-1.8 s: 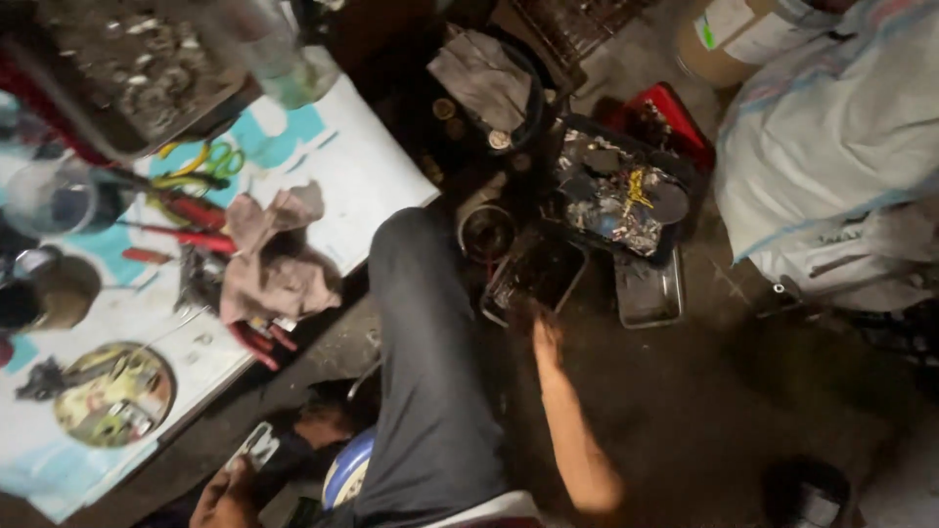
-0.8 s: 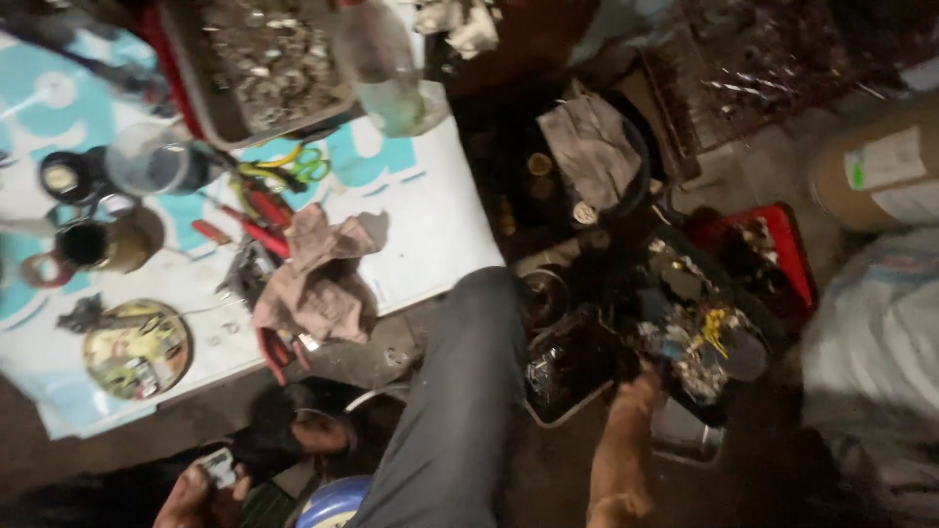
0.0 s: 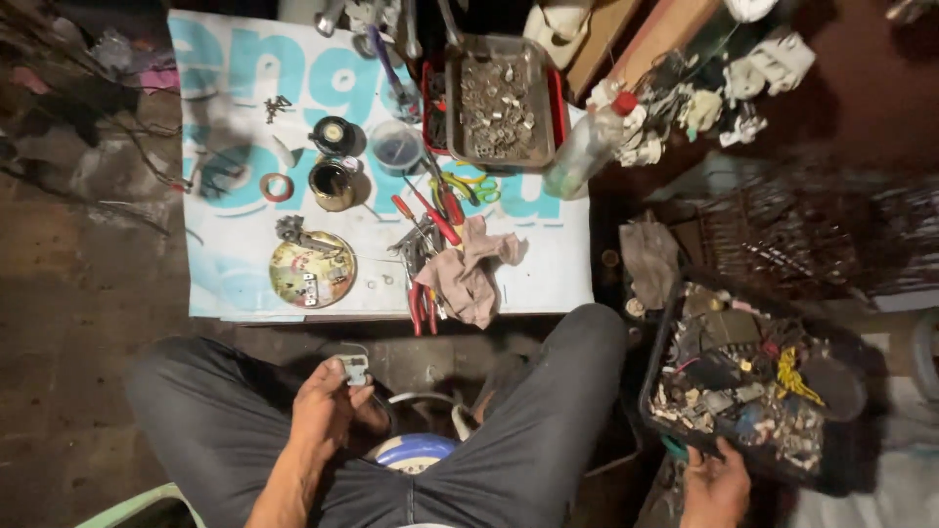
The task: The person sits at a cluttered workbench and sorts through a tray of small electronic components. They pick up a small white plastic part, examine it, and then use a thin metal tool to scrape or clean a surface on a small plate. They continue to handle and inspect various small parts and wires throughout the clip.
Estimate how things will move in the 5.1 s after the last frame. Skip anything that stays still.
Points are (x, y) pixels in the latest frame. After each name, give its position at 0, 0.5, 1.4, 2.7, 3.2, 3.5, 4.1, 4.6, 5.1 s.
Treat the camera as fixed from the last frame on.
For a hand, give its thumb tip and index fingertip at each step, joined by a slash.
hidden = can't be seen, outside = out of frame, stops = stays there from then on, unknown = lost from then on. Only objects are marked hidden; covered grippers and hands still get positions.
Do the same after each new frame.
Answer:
black plastic tray of small parts: (754, 381) (581, 287) (505, 264) (500, 268) (503, 263) stops
small white plastic part: (354, 368) (319, 377) (329, 375) stops
gray box module with yellow wire bundle and black adapter: (756, 349) (583, 256) (504, 235) stops
round gray lid: (836, 389) (644, 272) (567, 235) (575, 245) stops
left hand: (341, 368)/(347, 367) (304, 372)/(314, 367) (313, 366)/(326, 367) (313, 362)/(323, 363) (334, 387)/(326, 386) (315, 363)/(325, 364) stops
right hand: (713, 446)/(719, 449) (567, 358)/(567, 359) (497, 311)/(514, 331) (550, 321)/(548, 296) (512, 332)/(508, 309) (593, 319)/(594, 304) (472, 309)/(501, 263) (528, 308)/(537, 283) (484, 315)/(490, 308)

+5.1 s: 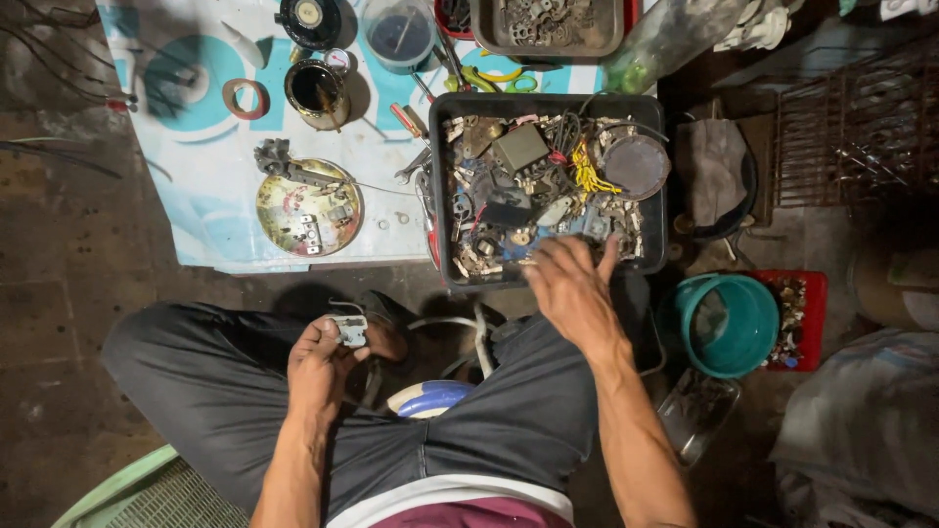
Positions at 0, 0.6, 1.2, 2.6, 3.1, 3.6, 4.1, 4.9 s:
right hand: (526, 271)/(532, 259) (530, 268)/(530, 248) (514, 274)/(522, 262) (516, 245)/(505, 246) (466, 256)/(474, 242) (483, 272)/(493, 272) (484, 184)/(445, 176) (511, 176)/(498, 161)

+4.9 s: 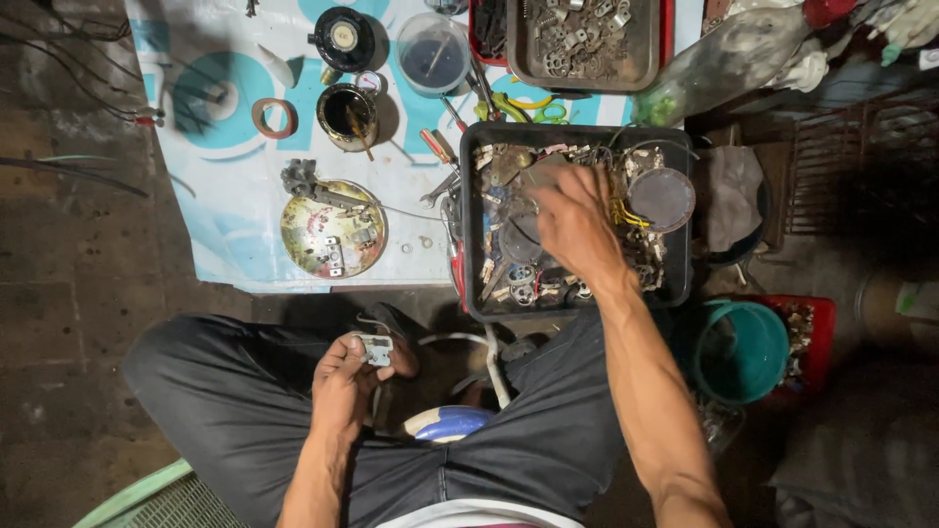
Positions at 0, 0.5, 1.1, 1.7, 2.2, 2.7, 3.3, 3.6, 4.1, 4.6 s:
gray box module with yellow wire bundle and black adapter: (575, 195) (574, 202) (564, 206) (561, 221) (536, 226) (524, 229) (529, 221) (532, 225) (546, 215) (637, 191)
right hand: (542, 208)/(530, 192) (525, 204)/(526, 184) (526, 226)/(540, 183) (536, 255)/(542, 210) (499, 286)/(482, 247) (508, 285)/(511, 231) (535, 236)/(566, 170) (535, 240)/(568, 179) (540, 233)/(558, 202) (684, 204)/(668, 172)

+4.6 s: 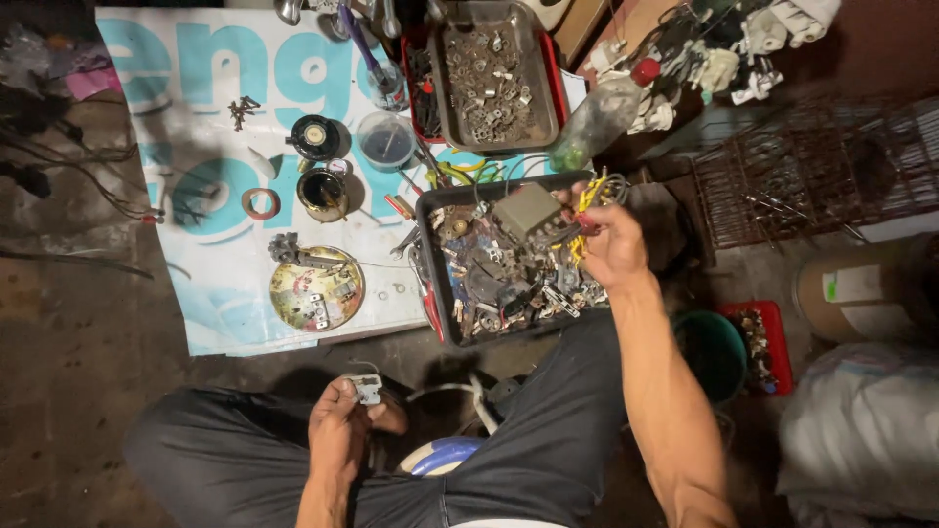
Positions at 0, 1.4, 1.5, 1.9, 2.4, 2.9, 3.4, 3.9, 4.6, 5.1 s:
small white plastic part: (367, 389) (372, 392) (372, 392) (374, 391) (373, 393) (379, 391) (484, 301) (512, 287) (502, 272) (501, 279)
gray box module with yellow wire bundle and black adapter: (559, 214) (562, 344) (565, 345) (577, 333) (558, 330) (559, 324) stops
left hand: (349, 382)/(357, 386) (357, 386)/(361, 390) (357, 386)/(362, 388) (359, 385)/(365, 388) (357, 386)/(362, 390) (364, 383)/(369, 386) (471, 267)/(479, 271) (478, 241)/(492, 264) (525, 282)/(518, 268) (522, 282)/(517, 273)
right hand: (588, 212)/(572, 192) (549, 340)/(519, 303) (555, 340)/(527, 302) (582, 332)/(555, 300) (563, 327)/(548, 296) (564, 321)/(558, 292) (568, 322)/(557, 285) (570, 320)/(556, 284) (560, 327)/(545, 296) (567, 325)/(551, 291)

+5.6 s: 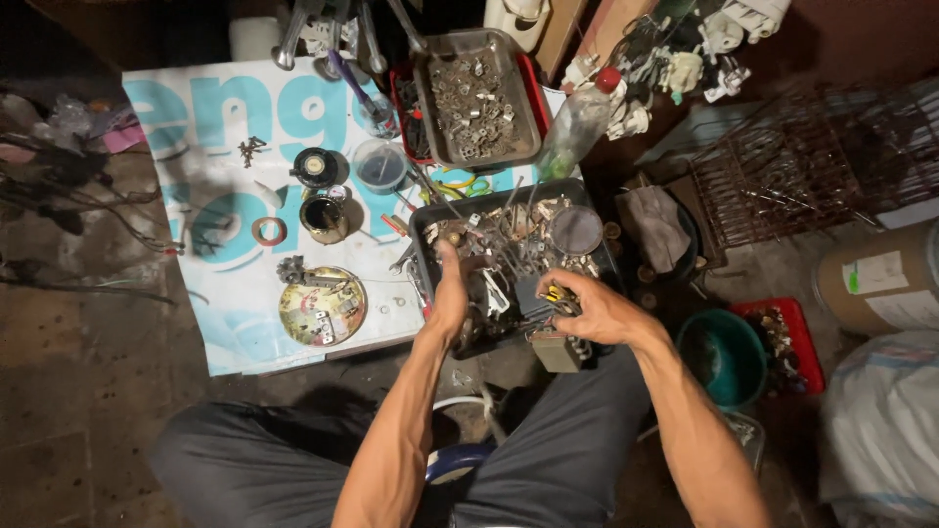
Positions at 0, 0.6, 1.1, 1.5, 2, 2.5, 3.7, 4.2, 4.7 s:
small white plastic part: (493, 295) (482, 294) (473, 294) (467, 293) hidden hidden hidden hidden hidden
gray box module with yellow wire bundle and black adapter: (553, 321) (550, 328) (565, 318) (577, 326) (652, 353) (753, 344) (864, 165) (888, 140) (873, 179)
left hand: (440, 243)/(492, 260) (507, 291)/(505, 293) (480, 272)/(479, 273) (472, 260)/(474, 261) (423, 244)/(427, 244) (452, 276)/(450, 274) unknown
right hand: (557, 321)/(539, 289) (543, 329)/(520, 301) (561, 316)/(546, 283) (580, 330)/(564, 294) (659, 365)/(636, 332) (765, 340)/(786, 308) (859, 147)/(871, 141) (897, 117)/(911, 127) (878, 173)/(874, 174)

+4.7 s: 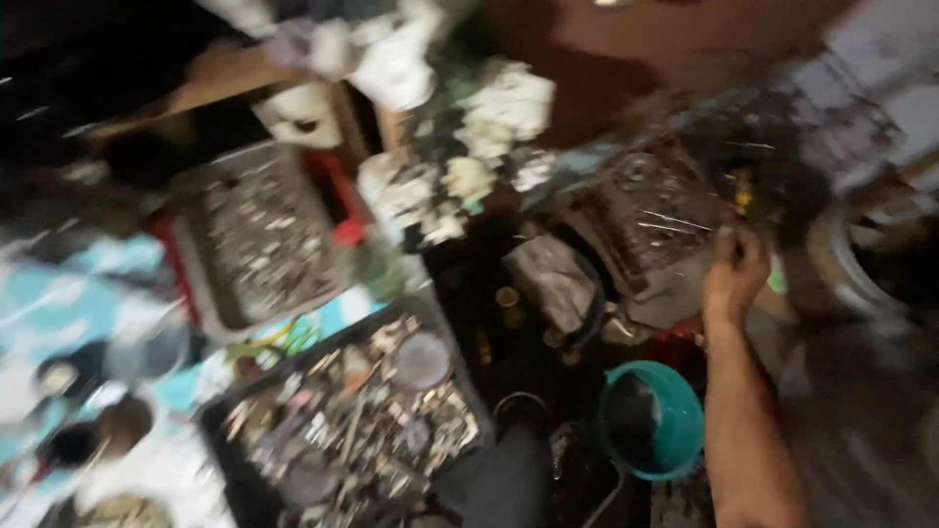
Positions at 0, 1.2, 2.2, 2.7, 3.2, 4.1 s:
left hand: (195, 487)/(207, 477) outside outside outside outside outside
right hand: (729, 230)/(728, 227) outside/(298, 501) (335, 447)/(304, 417) (328, 466)/(339, 455) (277, 492)/(285, 480) (424, 379)/(435, 356)

